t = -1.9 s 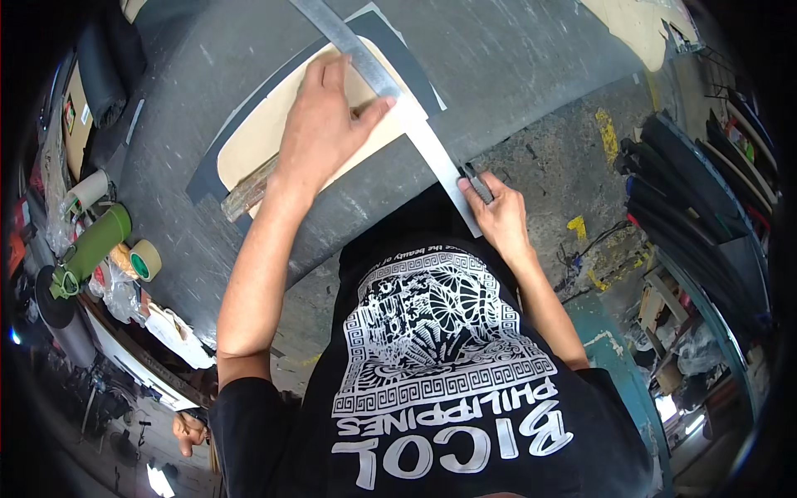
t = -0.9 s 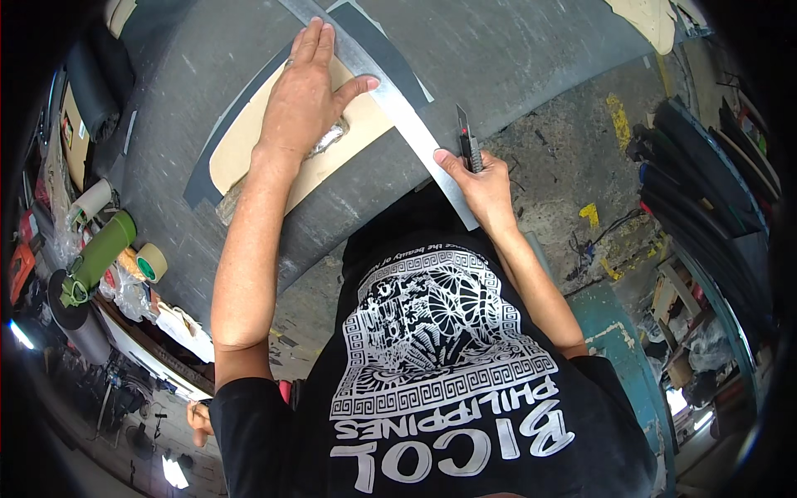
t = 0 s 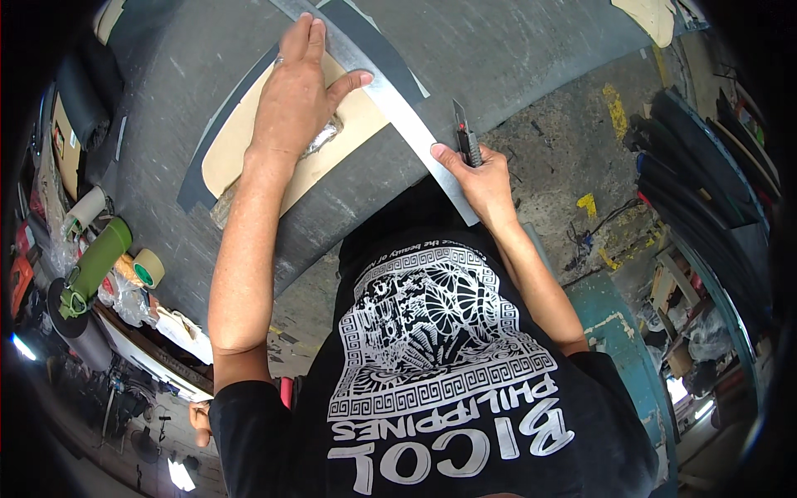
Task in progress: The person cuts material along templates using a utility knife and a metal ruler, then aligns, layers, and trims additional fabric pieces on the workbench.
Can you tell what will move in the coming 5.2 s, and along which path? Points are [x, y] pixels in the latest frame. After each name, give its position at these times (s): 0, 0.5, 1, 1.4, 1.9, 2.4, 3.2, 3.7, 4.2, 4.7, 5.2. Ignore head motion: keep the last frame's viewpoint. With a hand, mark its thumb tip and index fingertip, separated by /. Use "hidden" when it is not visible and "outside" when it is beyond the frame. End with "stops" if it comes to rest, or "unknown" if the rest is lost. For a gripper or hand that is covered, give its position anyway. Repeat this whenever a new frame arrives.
long metal ruler: [381, 91] [378, 92] [370, 73] [382, 66] [386, 58] [385, 67] [415, 95] [415, 95] [472, 101] [371, 129] [278, 140]
utility knife: [468, 142] [478, 150] [351, 44] [361, 39] [376, 38] [446, 129] hidden hidden [525, 182] [436, 231] [353, 222]
foil-wrapped weight bar: [311, 143] [311, 143] [311, 143] [311, 143] [311, 143] [311, 143] [289, 161] [333, 157] [379, 134] stops
right hand: [433, 147]/[461, 174] [445, 153]/[467, 160] [373, 57]/[346, 21] [380, 57]/[355, 16] [394, 66]/[373, 18] [456, 149]/[444, 105] [328, 145]/[310, 126] [385, 174]/[387, 142] [507, 182]/[526, 180] [410, 219]/[419, 220] [335, 220]/[358, 219]

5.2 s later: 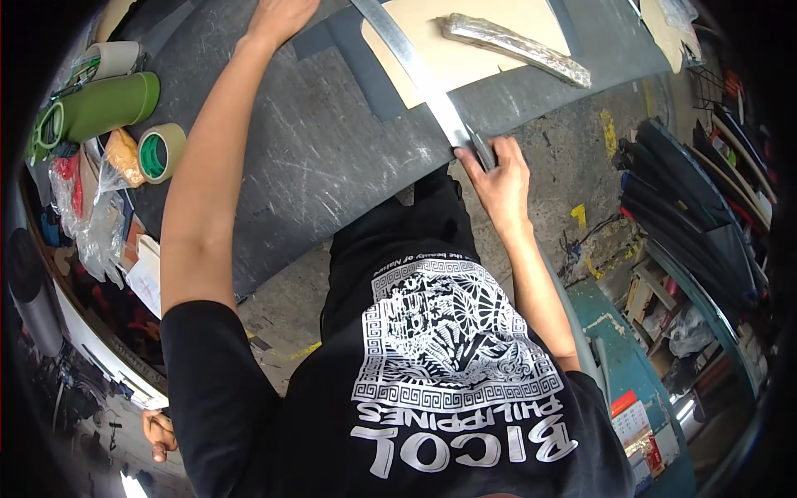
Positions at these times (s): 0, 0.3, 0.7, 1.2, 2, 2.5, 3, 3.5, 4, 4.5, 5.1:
long metal ruler: [401, 47] [396, 49] [395, 59] [397, 64] [396, 63] [384, 30] [389, 24] [392, 23] [412, 65] [407, 32] outside
utility knife: [481, 148] [461, 122] [457, 127] [458, 133] [457, 136] [390, 49] [377, 36] [380, 47] [440, 157] [516, 134] outside
dark fabric offcut strips: [342, 29] [342, 29] [342, 29] [342, 29] [342, 29] [342, 29] [342, 29] [342, 29] [342, 29] [342, 29] [410, 14]
left hand: outside outside outside outside outside [359, 1]/outside [377, 11]/outside [369, 7]/outside [362, 12]/outside [374, 31]/[359, 0] [420, 23]/outside
right hand: [459, 148]/[483, 146] [438, 139]/[464, 131] [432, 145]/[456, 140] [430, 147]/[455, 142] [432, 147]/[456, 144] [398, 69]/[392, 40] [392, 53]/[382, 26] [373, 60]/[383, 37] [451, 174]/[444, 140] [512, 156]/[529, 141] outside

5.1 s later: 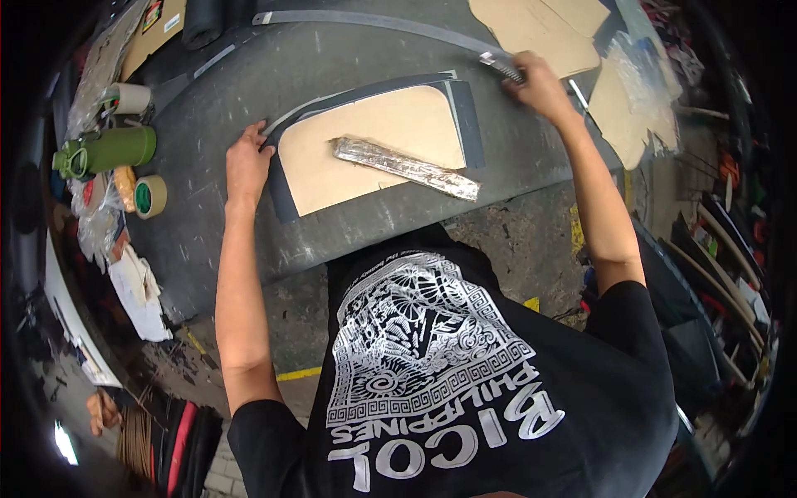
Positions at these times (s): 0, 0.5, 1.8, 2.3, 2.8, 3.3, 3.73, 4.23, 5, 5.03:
long metal ruler: [384, 21] [483, 71] stops
utility knife: [504, 67] [453, 123] [192, 273] [143, 266] [415, 129] [373, 87] [374, 89] [374, 93] [349, 97] [348, 97]
dark fabric offcut strips: [275, 132] [252, 166] [176, 253] hidden hidden hidden hidden hidden hidden hidden
left hand: [271, 143]/[263, 119] [220, 198]/[218, 187] [132, 299]/[127, 296] [104, 290]/[94, 296] [314, 208]/[306, 175] [389, 157]/[367, 119] [387, 152]/[368, 116] stops
right hand: [511, 75]/[516, 57] [470, 127]/[460, 111] [198, 290]/[193, 274] [140, 274]/[141, 266] [432, 109]/[411, 105] [405, 36]/[380, 42] [404, 38]/[380, 45] [400, 39]/[381, 47] [310, 57]/[310, 81] [309, 57]/[310, 81]

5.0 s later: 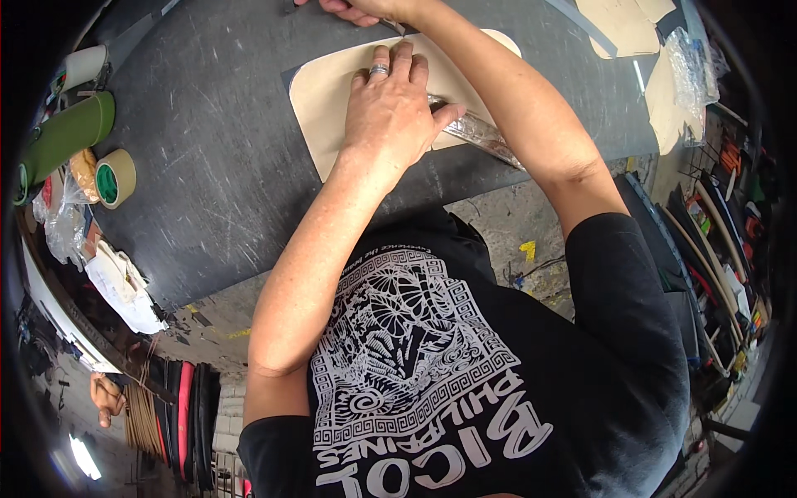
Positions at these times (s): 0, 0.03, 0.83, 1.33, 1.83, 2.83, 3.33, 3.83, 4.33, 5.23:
utility knife: [384, 20] [382, 21] [380, 27] [271, 23] [319, 87] [395, 200] [416, 194] [404, 177] [415, 235] [387, 174]
left hand: [458, 107]/[416, 57] [457, 108]/[414, 57] [449, 110]/[406, 61] [422, 126]/[382, 67] [454, 156]/[448, 82] [347, 150]/[330, 81] unknown
right hand: outside/[305, 2] outside/[305, 3] outside/[299, 8] [239, 18]/[268, 8] unknown

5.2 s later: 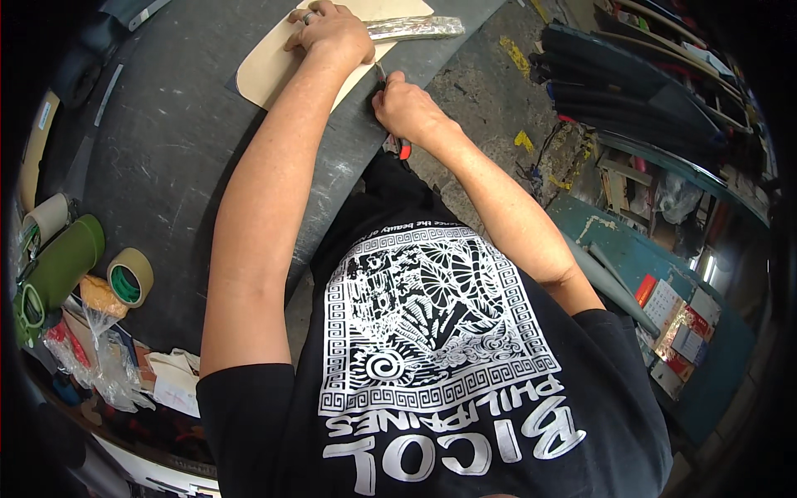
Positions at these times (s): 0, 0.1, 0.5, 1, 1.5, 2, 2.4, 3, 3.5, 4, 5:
utility knife: [392, 110] [397, 103] [433, 126] [494, 117] [459, 38] [453, 28] [453, 32] [444, 34] [445, 31] [447, 44] [488, 31]
foil-wrapped weight bar: [396, 29] [396, 29] [396, 29] [409, 103] [388, 109] stops
left hand: [361, 51]/[330, 6] [367, 47]/[344, 3] [373, 69]/[339, 17] [407, 81]/[399, 46] [407, 73]/[414, 24] [401, 63]/[419, 18] [397, 69]/[420, 20] [398, 67]/[420, 25] [402, 70]/[424, 24] [395, 66]/[415, 22] [445, 74]/[457, 32]
right hand: [376, 93]/[396, 90] [380, 90]/[400, 87] [419, 104]/[429, 110] [487, 119]/[498, 109] [471, 56]/[460, 26] [467, 40]/[447, 15] [468, 44]/[447, 18] [466, 56]/[449, 28] [463, 59]/[450, 29] [461, 70]/[452, 40] [505, 40]/[474, 19]

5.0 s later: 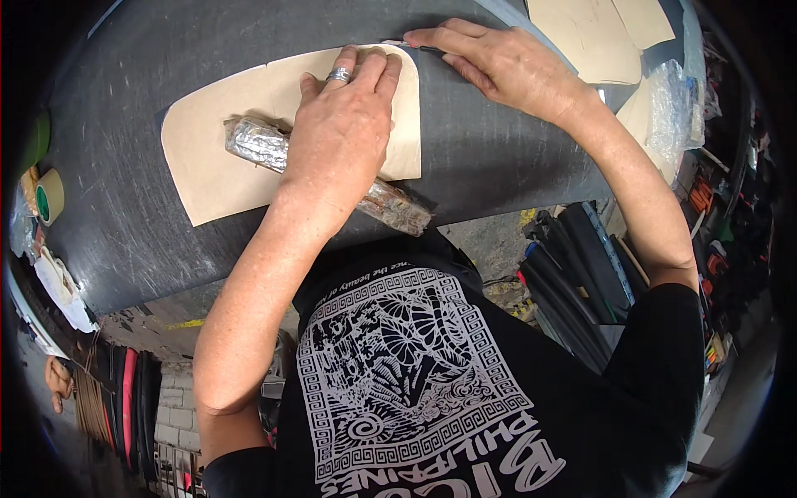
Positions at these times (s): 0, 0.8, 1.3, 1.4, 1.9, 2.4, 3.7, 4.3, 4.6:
utility knife: [430, 49] [376, 40] [383, 39] [383, 40] [413, 56] [516, 82] [239, 88] [249, 72] [259, 82]
left hand: [381, 110]/[390, 57] [348, 114]/[358, 53] [340, 109]/[356, 49] [341, 108]/[354, 48] [361, 93]/[365, 41] [376, 54]/[387, 31] [216, 61]/[232, 43] unknown
right hand: [450, 57]/[410, 36] [423, 60]/[381, 33] [428, 68]/[392, 36] [428, 69]/[393, 35] [433, 79]/[416, 41] [510, 89]/[515, 60] [239, 104]/[266, 106] [252, 90]/[278, 79] [264, 105]/[286, 93]

